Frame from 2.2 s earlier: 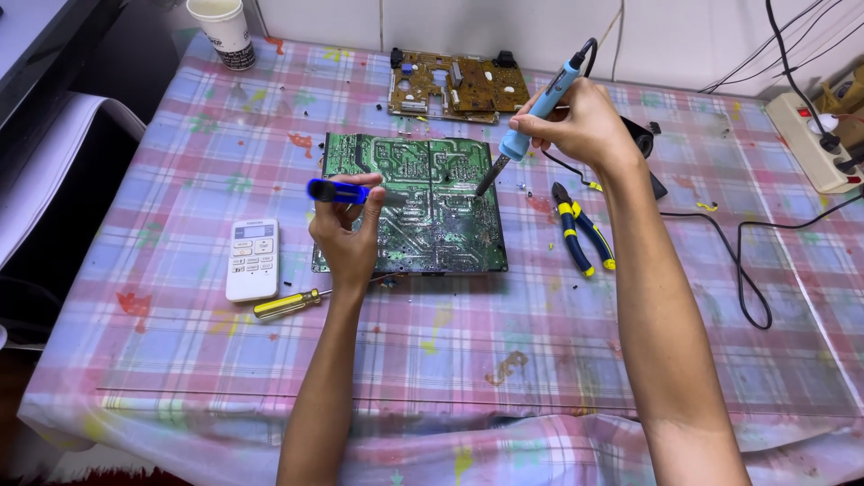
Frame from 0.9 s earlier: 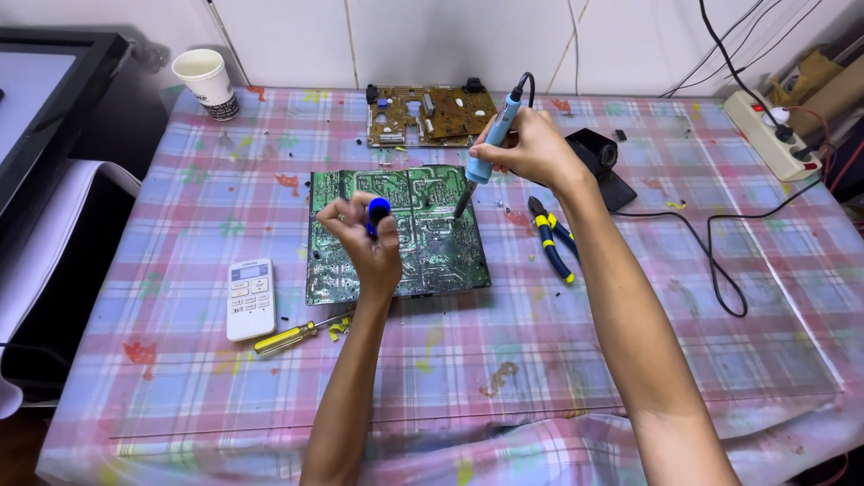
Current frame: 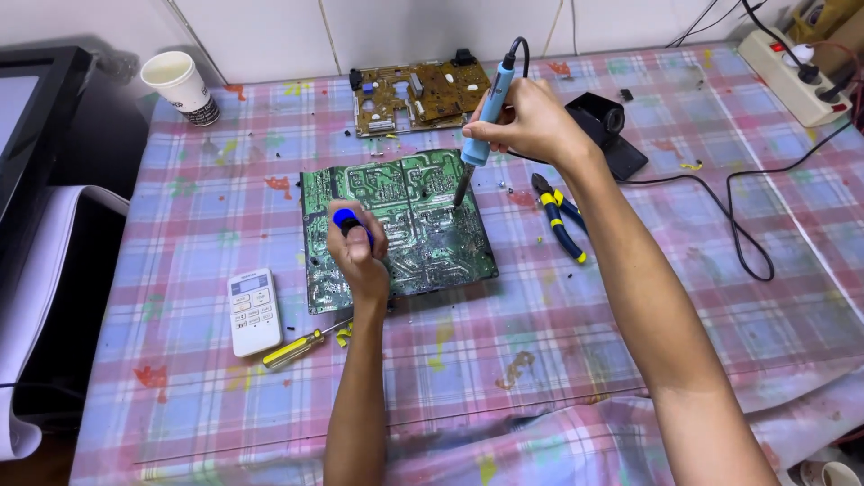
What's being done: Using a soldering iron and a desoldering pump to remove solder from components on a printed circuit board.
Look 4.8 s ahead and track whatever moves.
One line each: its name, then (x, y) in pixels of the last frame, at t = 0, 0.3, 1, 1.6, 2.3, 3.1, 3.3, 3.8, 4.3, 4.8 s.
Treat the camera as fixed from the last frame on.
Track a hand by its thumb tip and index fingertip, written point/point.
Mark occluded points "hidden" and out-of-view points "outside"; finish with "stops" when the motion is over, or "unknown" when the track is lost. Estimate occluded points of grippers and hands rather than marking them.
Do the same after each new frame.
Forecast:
light blue soldering iron: (486, 123) (483, 119) (491, 121) (526, 157) (554, 193) (598, 182) (585, 182) (553, 197) (548, 198) (516, 164)
blue and silver desoldering pump: (352, 227) (341, 231) (355, 218) (387, 207) (406, 202) (433, 166) (428, 169) (358, 213) stops
left hand: (355, 226)/(364, 226) (345, 228)/(334, 229) (376, 202)/(349, 189) (409, 197)/(391, 188) (419, 206)/(399, 190) (447, 181)/(433, 159) (439, 180)/(421, 156) (374, 208)/(349, 203) stops
right hand: (466, 130)/(471, 131) (463, 129)/(469, 133) (471, 124)/(482, 126) (510, 153)/(513, 149) (562, 171)/(556, 182) (609, 166)/(601, 174) (597, 167)/(589, 175) (565, 176)/(558, 189) (560, 176)/(552, 191) (502, 162)/(507, 161)

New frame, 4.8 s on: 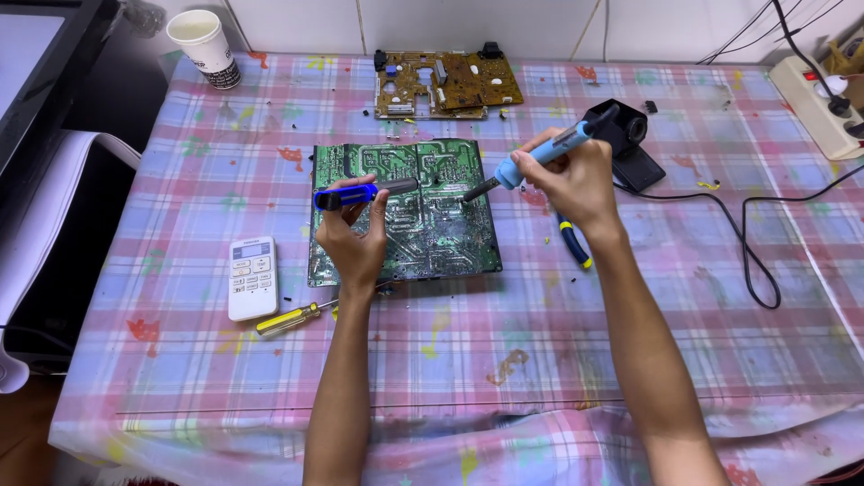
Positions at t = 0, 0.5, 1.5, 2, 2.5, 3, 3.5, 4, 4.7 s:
light blue soldering iron: (533, 159) (518, 149) (517, 148) (520, 147) (530, 235) (550, 242) (554, 237) (538, 192) (524, 157)
blue and silver desoldering pump: (366, 193) (342, 193) (352, 235) (323, 220) (372, 193) (415, 202) (421, 203) (408, 200) (406, 200)
left hand: (387, 189)/(358, 181) (362, 188)/(332, 183) (368, 237)/(356, 227) (336, 225)/(323, 239) (400, 207)/(362, 180) (427, 210)/(403, 192) (431, 211)/(411, 193) (421, 209)/(398, 191) (418, 207)/(395, 189)
right hand: (520, 155)/(525, 155) (497, 163)/(498, 151) (498, 154)/(499, 147) (499, 159)/(501, 150) (514, 227)/(518, 228) (545, 229)/(546, 234) (551, 225)/(556, 230) (517, 176)/(531, 189) (504, 167)/(507, 156)

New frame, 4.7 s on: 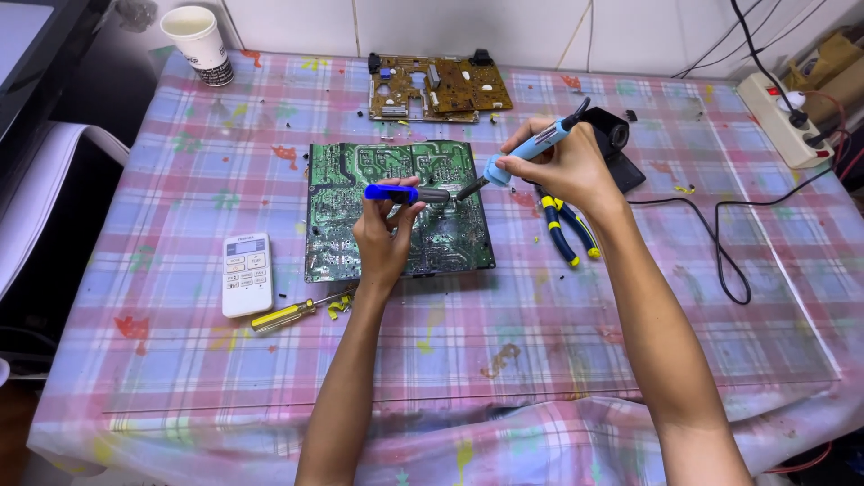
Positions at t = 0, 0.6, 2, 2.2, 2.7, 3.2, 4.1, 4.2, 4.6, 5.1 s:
light blue soldering iron: (521, 154) (553, 202) (553, 226) (551, 225) (552, 220) (549, 218) (547, 227) (547, 226) (519, 260) (497, 273)
blue and silver desoldering pump: (406, 194) (415, 197) (342, 201) (346, 202) (348, 201) (362, 202) (358, 204) stops
left hand: (417, 202)/(396, 183) (423, 206)/(403, 186) (358, 201)/(325, 193) (364, 202)/(332, 193) (365, 201)/(333, 193) (380, 203)/(349, 194) (380, 204)/(346, 193) (379, 203)/(346, 193) (374, 203)/(342, 194) (373, 202)/(339, 193)
right hand: (503, 164)/(505, 153) (549, 189)/(556, 192) (551, 215)/(554, 221) (553, 216)/(555, 221) (554, 208)/(553, 213) (561, 202)/(557, 213) (552, 213)/(549, 221) (554, 212)/(551, 222) (509, 250)/(516, 258) (486, 269)/(490, 270)

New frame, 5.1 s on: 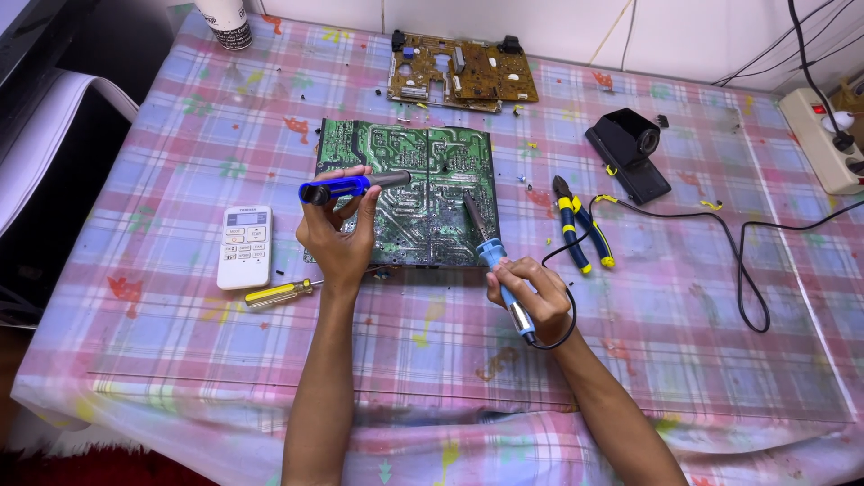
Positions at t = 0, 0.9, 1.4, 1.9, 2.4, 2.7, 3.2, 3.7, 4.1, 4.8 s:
light blue soldering iron: (501, 274) (623, 211) (627, 212) (624, 212) (623, 211) (622, 213) (576, 223) (563, 228) (556, 227) (549, 176)
blue and silver desoldering pump: (355, 185) (465, 263) (438, 300) (356, 328) (379, 280) (355, 223) (342, 193) (342, 176) (297, 178) (320, 190)
green circuit board: (408, 193) (405, 192) (412, 201) (415, 197) (418, 194) (440, 173) (450, 157) stops
left hand: (377, 186)/(341, 174) (502, 255)/(501, 255) (482, 299)/(474, 303) (401, 318)/(396, 295) (402, 287)/(369, 250) (377, 246)/(364, 213) (355, 208)/(347, 196) (362, 151)/(334, 146) (302, 162)/(286, 147) (256, 171)/(319, 163)
right hand: (489, 269)/(494, 271) (642, 207)/(636, 212) (646, 207)/(638, 212) (647, 207)/(638, 211) (647, 207)/(638, 211) (646, 205)/(635, 210) (592, 208)/(585, 220) (579, 208)/(570, 220) (575, 211)/(566, 221) (540, 161)/(548, 164)

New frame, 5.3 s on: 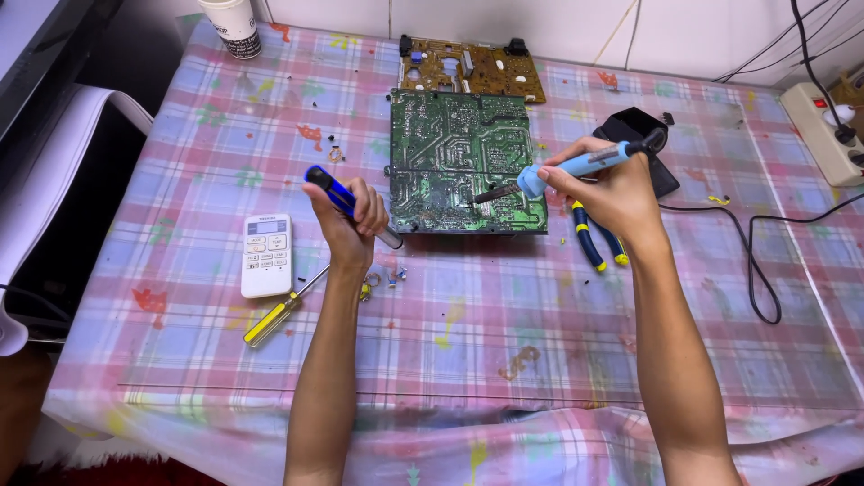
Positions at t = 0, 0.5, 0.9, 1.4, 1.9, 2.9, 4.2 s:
light blue soldering iron: (560, 171) (559, 164) (575, 190) (576, 211) (575, 215) (578, 218) (574, 224)
blue and silver desoldering pump: (351, 207) (349, 208) (358, 207) (361, 199) (387, 192) (429, 204) (402, 184)
left hand: (302, 188)/(358, 218) (347, 185)/(337, 186) (343, 183)/(342, 178) (370, 187)/(341, 194) (418, 189)/(407, 181) (446, 207)/(439, 203) (415, 182)/(388, 176)
right hand: (543, 172)/(549, 160) (542, 165)/(545, 153) (567, 185)/(573, 178) (589, 191)/(586, 202) (589, 197)/(585, 210) (593, 201)/(586, 215) (584, 206)/(580, 223)

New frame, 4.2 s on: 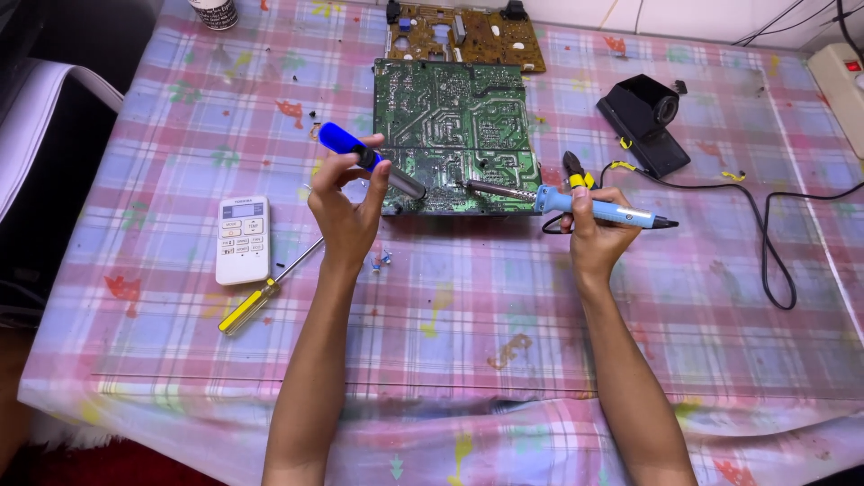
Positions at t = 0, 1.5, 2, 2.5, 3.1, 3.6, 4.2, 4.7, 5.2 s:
light blue soldering iron: (568, 204) (569, 206) (569, 205) (570, 206) (592, 202) (590, 207) (576, 205) (574, 202) (567, 124)
blue and silver desoldering pump: (371, 161) (404, 167) (405, 167) (407, 169) (414, 171) (430, 161) (378, 172) (377, 172) (350, 166)
left hand: (387, 159)/(355, 152) (415, 173)/(388, 149) (417, 174)/(389, 151) (419, 176)/(392, 153) (429, 179)/(406, 156) (444, 162)/(429, 142) (397, 172)/(369, 165) (396, 174)/(370, 164) (370, 166)/(339, 158)
right hand: (579, 184)/(575, 202) (586, 188)/(575, 201) (586, 187)/(576, 201) (588, 187)/(578, 199) (614, 184)/(602, 197) (609, 184)/(598, 199) (594, 185)/(583, 197) (591, 181)/(582, 196) (550, 109)/(559, 116)

